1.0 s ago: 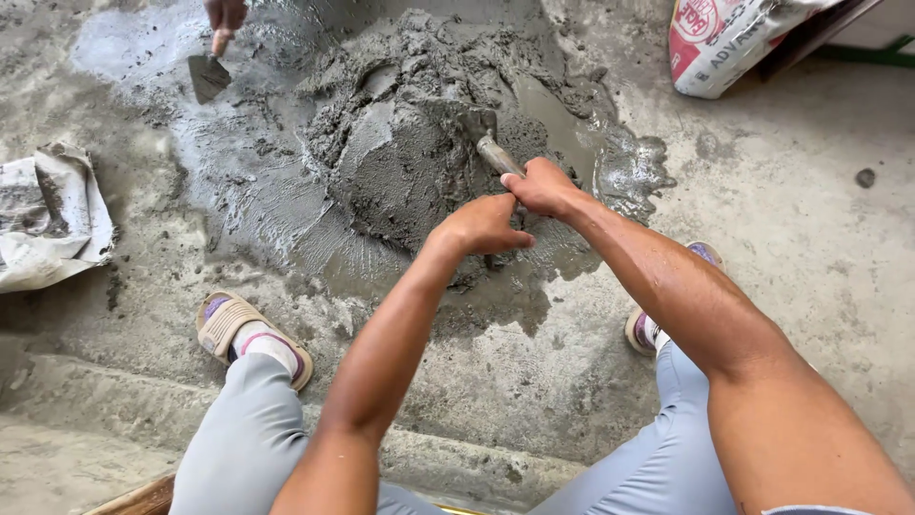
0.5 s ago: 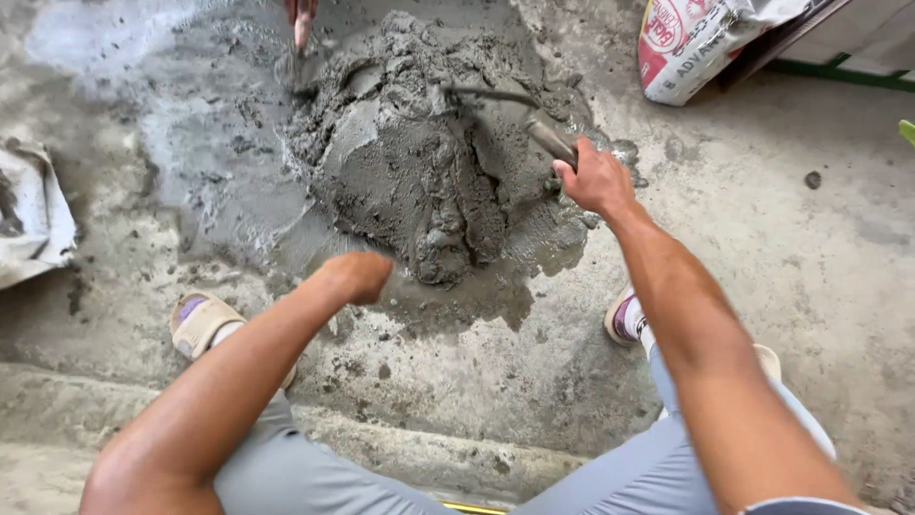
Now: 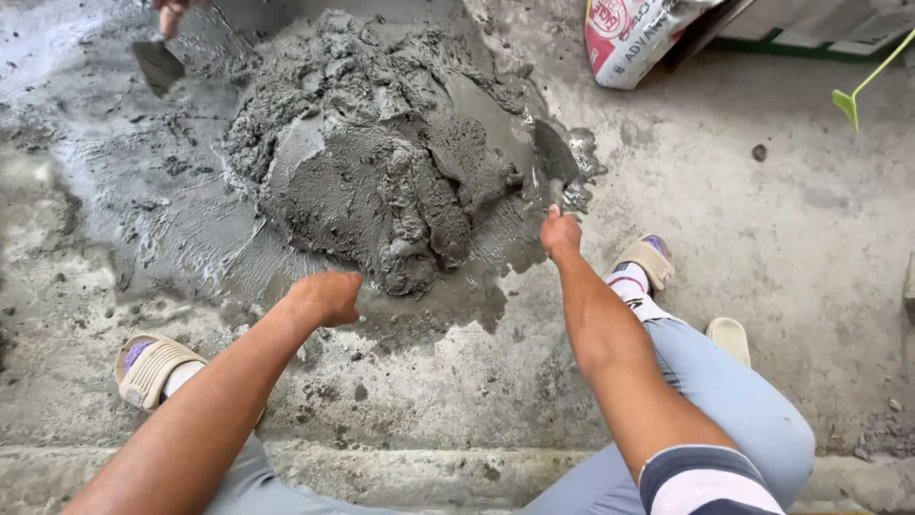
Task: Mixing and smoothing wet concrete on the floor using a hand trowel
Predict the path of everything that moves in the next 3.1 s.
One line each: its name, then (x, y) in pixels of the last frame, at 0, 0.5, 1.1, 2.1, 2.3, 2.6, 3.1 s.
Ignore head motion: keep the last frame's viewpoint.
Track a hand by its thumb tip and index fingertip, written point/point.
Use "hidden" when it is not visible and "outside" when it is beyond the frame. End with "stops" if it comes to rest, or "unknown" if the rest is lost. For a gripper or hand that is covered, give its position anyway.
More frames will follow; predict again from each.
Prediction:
hand trowel with gray handle: (555, 163) (570, 166) (572, 167) (524, 176) (502, 167) (473, 118) (404, 92)
left hand: (352, 317)/(347, 299) (354, 320)/(352, 296) (352, 319)/(352, 295) (359, 317)/(358, 294) (359, 301)/(358, 276) stops
right hand: (551, 211)/(554, 228) (558, 216)/(567, 230) (561, 211)/(572, 222) (538, 199)/(533, 212) (524, 198)/(520, 209) (495, 163)/(492, 174) (432, 178)/(445, 153)

